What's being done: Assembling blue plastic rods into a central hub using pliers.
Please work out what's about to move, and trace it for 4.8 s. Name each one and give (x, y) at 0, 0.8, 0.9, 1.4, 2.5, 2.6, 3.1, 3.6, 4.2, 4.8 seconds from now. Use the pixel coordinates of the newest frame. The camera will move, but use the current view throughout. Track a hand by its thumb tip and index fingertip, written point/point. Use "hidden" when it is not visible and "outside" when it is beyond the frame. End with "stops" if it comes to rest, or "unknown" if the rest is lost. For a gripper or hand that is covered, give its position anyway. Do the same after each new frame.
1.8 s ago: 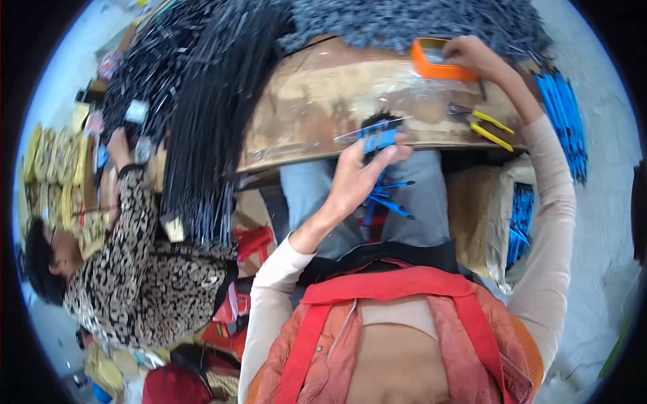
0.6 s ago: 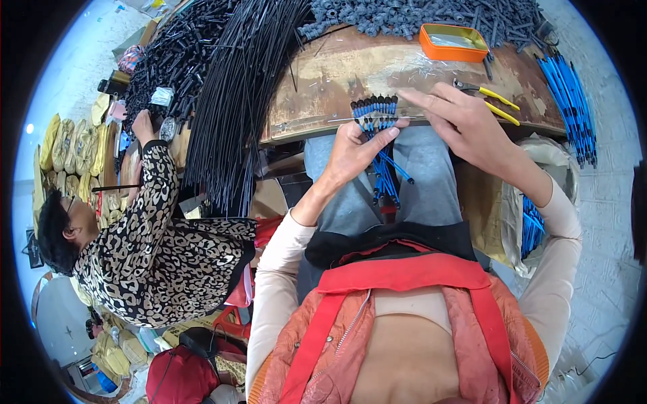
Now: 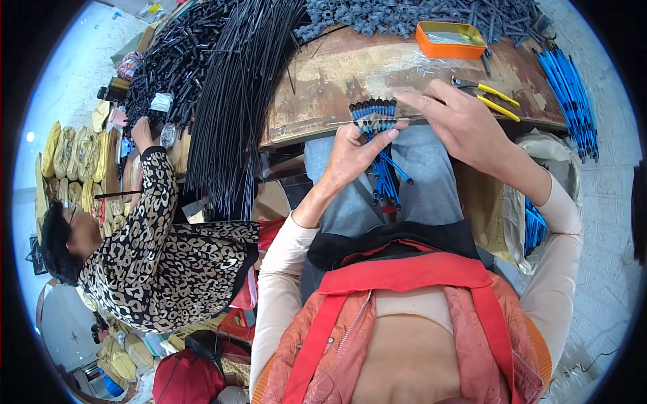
bundle of blue plastic rods: (380, 154) (383, 152) (385, 153) (387, 154) (393, 157) (393, 161) (367, 101) (363, 205) (381, 155) (367, 142)
left hand: (393, 134)/(401, 125) (397, 133)/(406, 123) (398, 134)/(406, 123) (402, 137)/(409, 125) (411, 140)/(420, 129) (413, 142)/(422, 131) (370, 27)/(377, 15) (396, 220)/(397, 206) (398, 146)/(405, 134) (344, 143)/(338, 126)
right hand: (434, 116)/(403, 94) (427, 110)/(400, 90) (424, 111)/(398, 91) (420, 115)/(396, 91) (451, 109)/(435, 94) (442, 109)/(424, 93) (414, 108)/(358, 131) (407, 169)/(376, 185) (421, 138)/(411, 117) (352, 123)/(343, 117)

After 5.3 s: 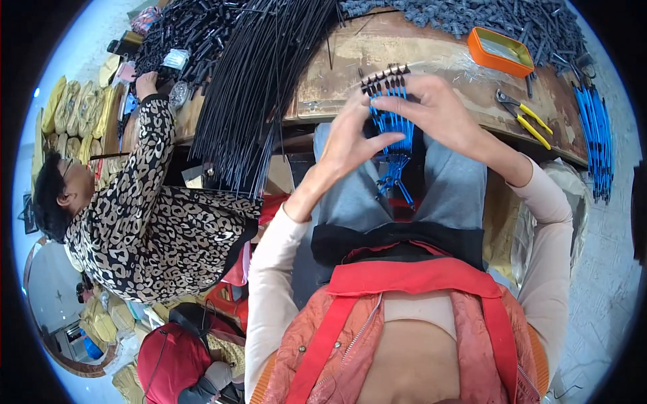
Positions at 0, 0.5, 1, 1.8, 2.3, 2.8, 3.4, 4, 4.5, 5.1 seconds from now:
bundle of blue plastic rods: (392, 126) (391, 142) (389, 134) (393, 136) (396, 135) stops
left hand: (394, 140)/(379, 97) (394, 136)/(410, 103) (396, 132)/(410, 101) (398, 131)/(410, 101) (400, 132)/(416, 92) unknown
right hand: (381, 106)/(374, 99) (464, 98)/(452, 65) (496, 50)/(492, 47) (431, 83)/(413, 67) (424, 73)/(410, 63) (417, 82)/(405, 66) (409, 73)/(398, 60) (412, 69)/(398, 56) (415, 73)/(395, 61) (412, 73)/(394, 61)

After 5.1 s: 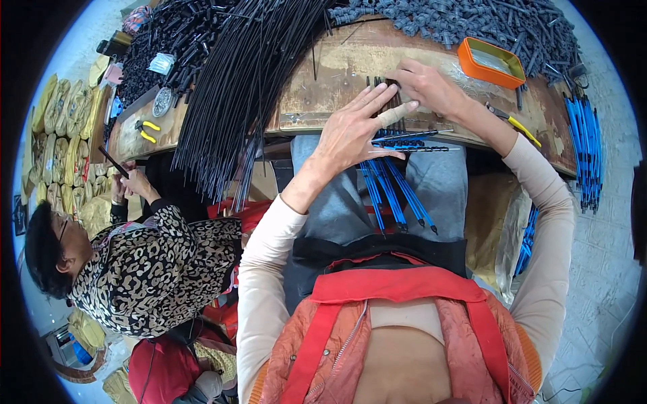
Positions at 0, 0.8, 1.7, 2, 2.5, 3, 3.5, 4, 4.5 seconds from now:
bundle of blue plastic rods: (389, 157) (387, 154) (419, 148) (405, 150) (409, 150) (408, 162) stops
gray plastic hub: hidden hidden hidden hidden hidden hidden (364, 79) (367, 90) (380, 83)
left hand: (403, 157)/(416, 105) (400, 154)/(417, 116) (421, 181)/(421, 161) (405, 184)/(407, 168) (337, 10)/(339, 8) (329, 14)/(325, 11) (365, 86)/(366, 69) (359, 87)/(379, 74) (367, 87)/(370, 63)
right hand: (407, 88)/(389, 75) (409, 86)/(407, 78) (404, 153)/(396, 126) (390, 150)/(382, 131) (392, 145)/(384, 126) (393, 153)/(384, 133) (399, 152)/(388, 131) (395, 148)/(384, 124) (405, 146)/(389, 131)

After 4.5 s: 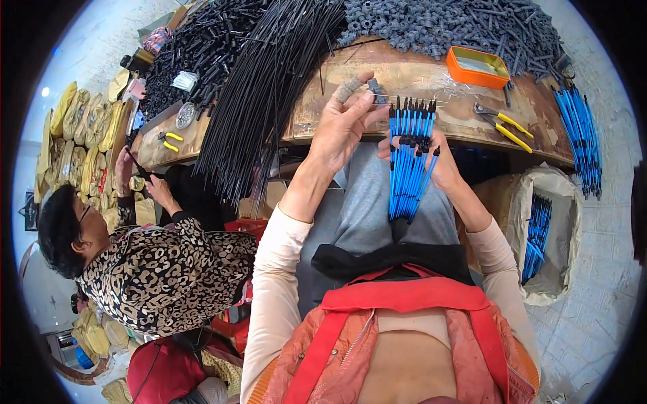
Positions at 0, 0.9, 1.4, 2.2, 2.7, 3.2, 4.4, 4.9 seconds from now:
bundle of blue plastic rods: (409, 158) (409, 160) (409, 160) (406, 158) (407, 159) (404, 158) (406, 164) (409, 174)
gray plastic hub: (377, 92) (381, 92) (378, 92) (381, 95) (382, 94) (379, 93) (391, 93) (396, 103)
left hand: (366, 96)/(368, 76) (371, 100)/(373, 80) (370, 99)/(370, 77) (367, 99)/(376, 87) (370, 99)/(379, 87) (385, 107)/(375, 87) (390, 107)/(388, 91) (388, 114)/(398, 102)
right hand: (402, 143)/(389, 134) (402, 145)/(391, 138) (400, 145)/(390, 138) (400, 141)/(388, 135) (398, 139)/(387, 134) (393, 140)/(384, 138) (406, 141)/(398, 132) (414, 150)/(400, 154)

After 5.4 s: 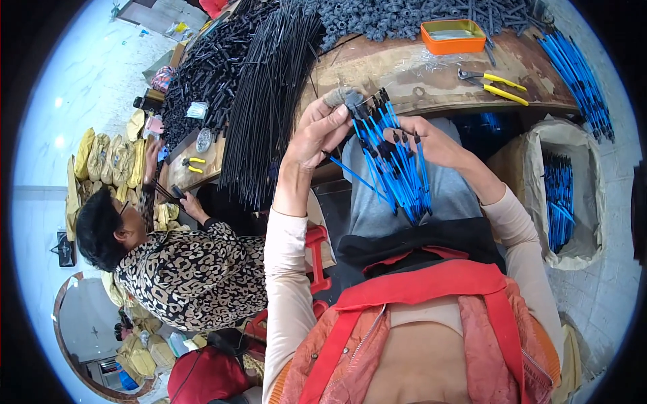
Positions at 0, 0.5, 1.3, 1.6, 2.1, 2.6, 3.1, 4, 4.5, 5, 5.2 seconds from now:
bundle of blue plastic rods: (392, 157) (393, 181) (389, 186) (392, 187) (399, 187) (387, 186) (380, 199) (356, 221) (363, 217) (369, 210) (373, 204)
gray plastic hub: (354, 101) (362, 126) (353, 130) (365, 130) (369, 132) (368, 125) (356, 144) (318, 183) (331, 177) (338, 165) (339, 168)
left hand: (348, 112)/(359, 103) (356, 133)/(367, 110) (352, 139)/(362, 130) (362, 137)/(375, 131) (382, 138)/(377, 134) (367, 136)/(386, 123) (371, 154)/(368, 142) (340, 191)/(332, 175) (356, 179)/(346, 174) (368, 170)/(356, 165) (365, 170)/(355, 167)
right hand: (390, 145)/(375, 139) (408, 170)/(387, 169) (388, 171)/(380, 173) (395, 174)/(384, 176) (390, 172)/(388, 177) (392, 171)/(391, 175) (379, 189)/(385, 191) (357, 201)/(355, 196) (368, 199)/(364, 192) (384, 193)/(375, 191) (395, 192)/(402, 187)

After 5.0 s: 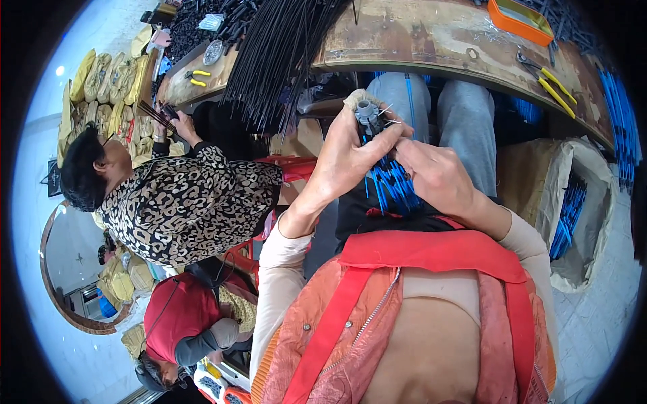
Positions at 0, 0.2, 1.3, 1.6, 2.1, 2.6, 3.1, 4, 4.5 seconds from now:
bundle of blue plastic rods: (389, 174) (396, 169) (399, 181) (395, 185) (398, 177) (402, 170) (401, 176) (402, 179) (392, 178)
yellow-handled pliers: (546, 79) (546, 79) (450, 106) (451, 116) (458, 129) (461, 114) (459, 127) (459, 144) (451, 152)
gray plastic hub: (366, 111) (366, 115) (394, 122) (393, 127) (391, 118) (392, 109) (390, 116) (390, 123) (370, 124)
left hand: (402, 129)/(388, 118) (397, 126)/(386, 120) (420, 139)/(411, 129) (419, 142)/(411, 133) (420, 140)/(422, 114) (423, 135)/(427, 107) (421, 138)/(424, 113) (425, 153)/(422, 127) (411, 146)/(407, 122)
right hand: (410, 158)/(402, 154) (422, 160)/(432, 157) (478, 126)/(430, 93) (483, 118)/(439, 89) (474, 158)/(475, 120) (489, 145)/(476, 95) (474, 156)/(484, 128) (463, 165)/(462, 161) (455, 164)/(445, 150)

